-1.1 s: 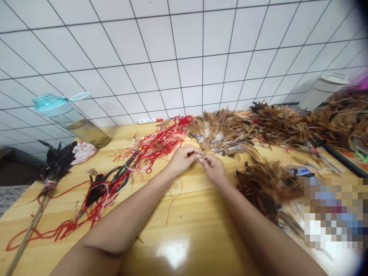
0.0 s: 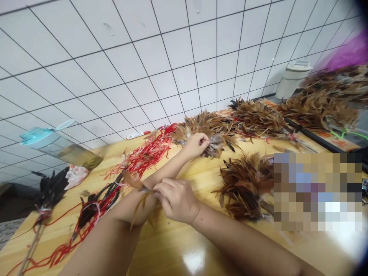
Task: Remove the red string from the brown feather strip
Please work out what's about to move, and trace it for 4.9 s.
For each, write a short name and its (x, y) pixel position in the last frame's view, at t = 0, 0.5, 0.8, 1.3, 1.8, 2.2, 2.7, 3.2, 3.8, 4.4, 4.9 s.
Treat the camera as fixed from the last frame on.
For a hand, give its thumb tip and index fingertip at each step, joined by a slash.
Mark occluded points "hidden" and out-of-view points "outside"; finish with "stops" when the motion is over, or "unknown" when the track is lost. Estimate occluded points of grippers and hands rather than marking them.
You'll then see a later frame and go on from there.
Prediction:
small bunch of brown feathers: (143, 196) (189, 148) (187, 152) (187, 152) (182, 157) (178, 159) (187, 154) (186, 153) (183, 154) (185, 157) (182, 157)
left hand: (209, 143)/(208, 145) (176, 152)/(174, 155) (179, 159)/(178, 158) (177, 158)/(175, 159) (179, 160)/(177, 160) (181, 165)/(177, 161) (176, 159)/(181, 163) (178, 156)/(177, 161) (181, 163)/(179, 159) (181, 163)/(176, 164) (184, 164)/(180, 164)
right hand: (158, 194)/(153, 194) (191, 155)/(190, 159) (188, 157)/(188, 162) (188, 157)/(188, 162) (185, 160)/(185, 163) (181, 163)/(183, 166) (185, 159)/(187, 164) (184, 160)/(187, 164) (183, 160)/(186, 167) (183, 162)/(184, 164) (187, 163)/(186, 166)

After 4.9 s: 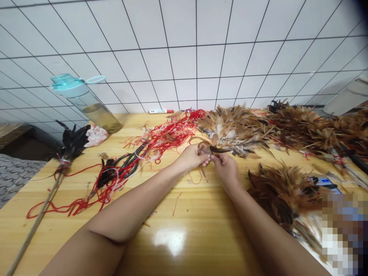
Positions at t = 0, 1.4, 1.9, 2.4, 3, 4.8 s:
small bunch of brown feathers: (210, 149) (197, 141) (199, 147) (204, 146) (197, 139) hidden
left hand: (213, 157)/(208, 156) (209, 147)/(202, 150) (212, 153)/(208, 159) (214, 158)/(210, 161) (210, 150)/(205, 152) (208, 157)/(204, 159)

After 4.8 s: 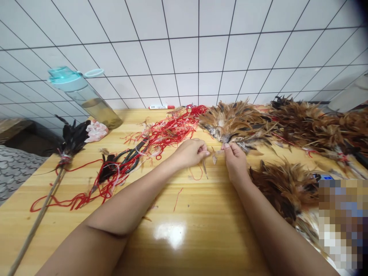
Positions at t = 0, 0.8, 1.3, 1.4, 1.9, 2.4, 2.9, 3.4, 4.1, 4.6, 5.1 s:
small bunch of brown feathers: hidden (225, 138) (219, 140) (217, 142) (220, 143) (222, 143) (218, 140) (229, 136) (230, 137) (227, 138) (218, 141)
left hand: (209, 154)/(205, 155) (213, 146)/(209, 146) (216, 149)/(211, 148) (216, 149)/(211, 147) (216, 150)/(212, 150) (217, 150)/(212, 151) (216, 148)/(211, 149) (208, 153)/(211, 154) (215, 151)/(218, 149) (212, 145)/(213, 147) (212, 148)/(208, 149)

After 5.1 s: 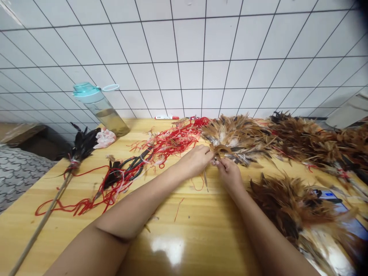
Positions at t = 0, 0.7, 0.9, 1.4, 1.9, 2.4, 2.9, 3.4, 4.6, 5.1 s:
small bunch of brown feathers: (219, 152) (222, 151) (220, 152) (187, 178) (171, 201) (230, 147) (219, 152) (221, 151) (216, 153) (219, 152)
left hand: (213, 159)/(209, 159) (209, 150)/(213, 146) (202, 148)/(206, 148) (233, 156)/(236, 156) (244, 160)/(244, 163) (214, 148)/(207, 148) (216, 150)/(211, 149) (214, 148)/(209, 146) (214, 160)/(209, 160) (218, 159)/(211, 157)
right hand: (217, 161)/(213, 166) (218, 159)/(217, 165) (216, 161)/(214, 165) (191, 187)/(186, 189) (182, 202)/(179, 200) (227, 158)/(223, 163) (218, 160)/(214, 163) (218, 160)/(214, 162) (214, 161)/(215, 168) (214, 162)/(215, 168)

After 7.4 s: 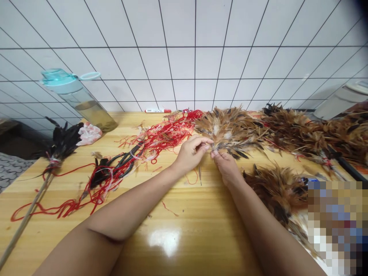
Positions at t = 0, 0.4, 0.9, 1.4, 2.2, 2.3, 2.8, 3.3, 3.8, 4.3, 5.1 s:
left hand: (208, 146)/(212, 144) (206, 147)/(207, 148) (200, 138)/(199, 141) (207, 142)/(207, 143) (206, 146)/(206, 148) (206, 146)/(206, 148) (207, 148)/(208, 150) (194, 138)/(194, 139) (191, 145)/(195, 145) (193, 147)/(194, 149) (209, 153)/(208, 153)
right hand: (212, 150)/(212, 157) (210, 151)/(210, 159) (211, 151)/(211, 158) (212, 149)/(211, 155) (211, 149)/(209, 155) (211, 149)/(209, 155) (209, 151)/(211, 157) (216, 147)/(219, 154) (216, 147)/(220, 154) (217, 147)/(218, 153) (212, 153)/(214, 161)

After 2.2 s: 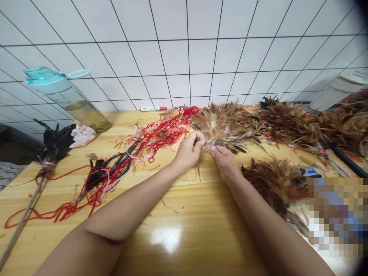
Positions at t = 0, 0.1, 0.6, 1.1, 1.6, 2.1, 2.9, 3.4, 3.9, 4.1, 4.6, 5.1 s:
left hand: (203, 142)/(203, 144) (203, 142)/(203, 144) (204, 144)/(205, 146) (191, 135)/(191, 136) (189, 142)/(193, 142) (190, 143)/(191, 146) (207, 149)/(206, 149) (208, 150)/(206, 149) (210, 150)/(207, 151) (209, 150)/(205, 151) (211, 149)/(204, 152) (211, 152)/(212, 149)
right hand: (208, 145)/(207, 151) (208, 145)/(207, 151) (207, 147)/(208, 153) (213, 143)/(217, 150) (214, 142)/(218, 150) (214, 142)/(215, 149) (209, 149)/(212, 157) (207, 150)/(209, 158) (204, 152)/(206, 159) (203, 152)/(205, 159) (203, 151)/(205, 158) (215, 142)/(217, 148)

